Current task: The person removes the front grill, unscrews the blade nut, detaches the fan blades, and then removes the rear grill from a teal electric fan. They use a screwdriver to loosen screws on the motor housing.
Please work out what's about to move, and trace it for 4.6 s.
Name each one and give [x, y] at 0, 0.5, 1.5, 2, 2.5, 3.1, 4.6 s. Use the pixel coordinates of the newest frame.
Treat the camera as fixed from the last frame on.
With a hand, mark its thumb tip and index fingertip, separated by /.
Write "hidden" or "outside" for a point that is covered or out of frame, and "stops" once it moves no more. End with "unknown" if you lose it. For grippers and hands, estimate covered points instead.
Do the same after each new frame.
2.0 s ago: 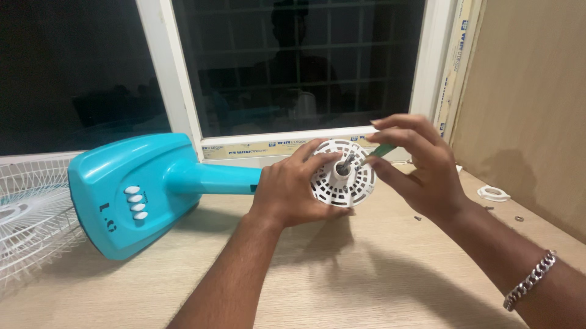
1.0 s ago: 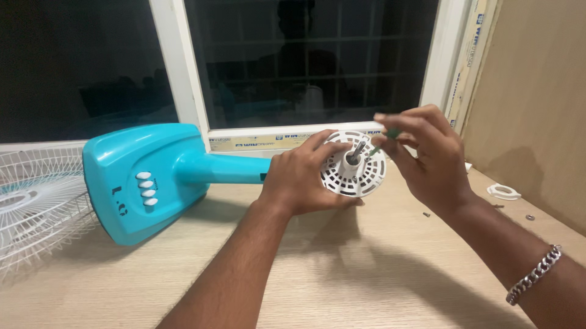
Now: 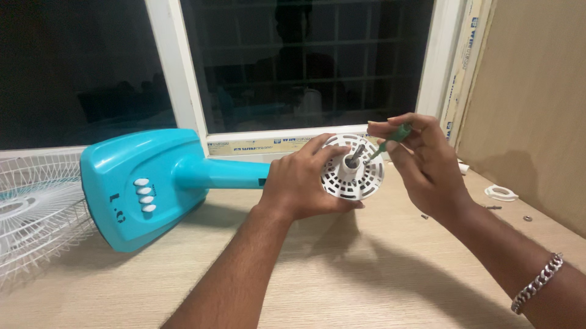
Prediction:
green screwdriver: [386, 144] [387, 145] [426, 100] [389, 151] [378, 155] [379, 152] [440, 203]
small metal screw: hidden hidden [365, 164] [364, 166] hidden hidden [418, 220]
left hand: [362, 215]/[342, 150] [361, 214]/[342, 151] [360, 214]/[341, 151] [359, 213]/[342, 151] [360, 214]/[341, 152] [360, 214]/[341, 152] [372, 213]/[358, 158]
right hand: [390, 146]/[393, 126] [383, 150]/[396, 127] [420, 108]/[410, 101] [364, 173]/[374, 166] [368, 168]/[373, 163] [372, 161]/[381, 157] [426, 214]/[423, 207]

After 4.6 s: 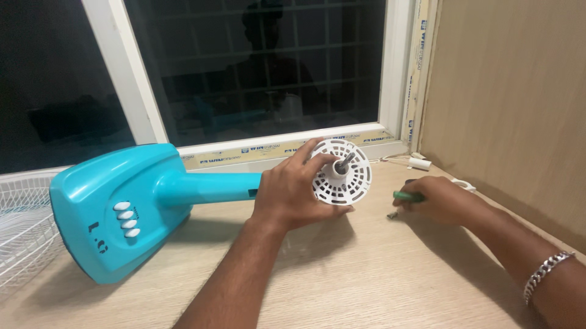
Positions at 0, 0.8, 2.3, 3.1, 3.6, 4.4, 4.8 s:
green screwdriver: [411, 196] [379, 174] [363, 159] [345, 163] [337, 162] [336, 166] [341, 162]
left hand: [348, 213]/[331, 160] [345, 218]/[310, 148] [330, 213]/[290, 154] stops
right hand: [400, 209]/[396, 202] [356, 177]/[360, 165] [364, 156]/[360, 150] [337, 174]/[335, 145] [336, 164]/[329, 142] [339, 165]/[333, 150] [343, 159]/[337, 137]

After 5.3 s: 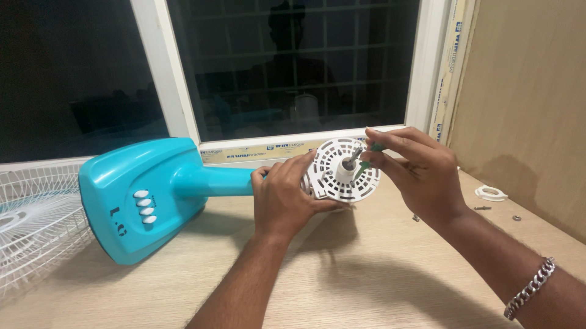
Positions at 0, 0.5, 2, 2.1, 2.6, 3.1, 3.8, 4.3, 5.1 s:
right hand: [371, 157]/[366, 133] [371, 156]/[369, 131] [365, 160]/[360, 136] [361, 166]/[355, 145] [368, 158]/[362, 140] [365, 160]/[363, 146] [377, 152]/[375, 129] [363, 162]/[355, 139] [362, 162]/[350, 137]

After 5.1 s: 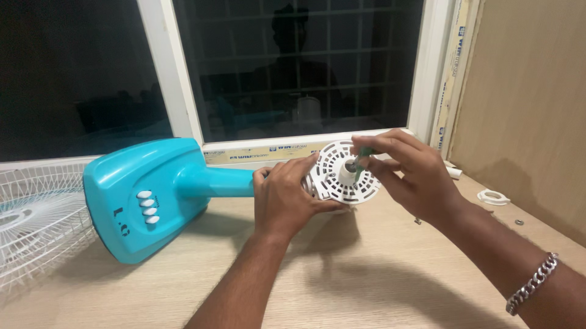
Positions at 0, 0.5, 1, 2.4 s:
green screwdriver: [361, 164] [378, 150] [376, 151] [417, 132]
left hand: [349, 217]/[316, 159] [345, 222]/[314, 161] [354, 226]/[323, 155] [337, 222]/[339, 142]
right hand: [366, 165]/[354, 140] [381, 146]/[382, 106] [371, 153]/[374, 105] [429, 116]/[436, 94]

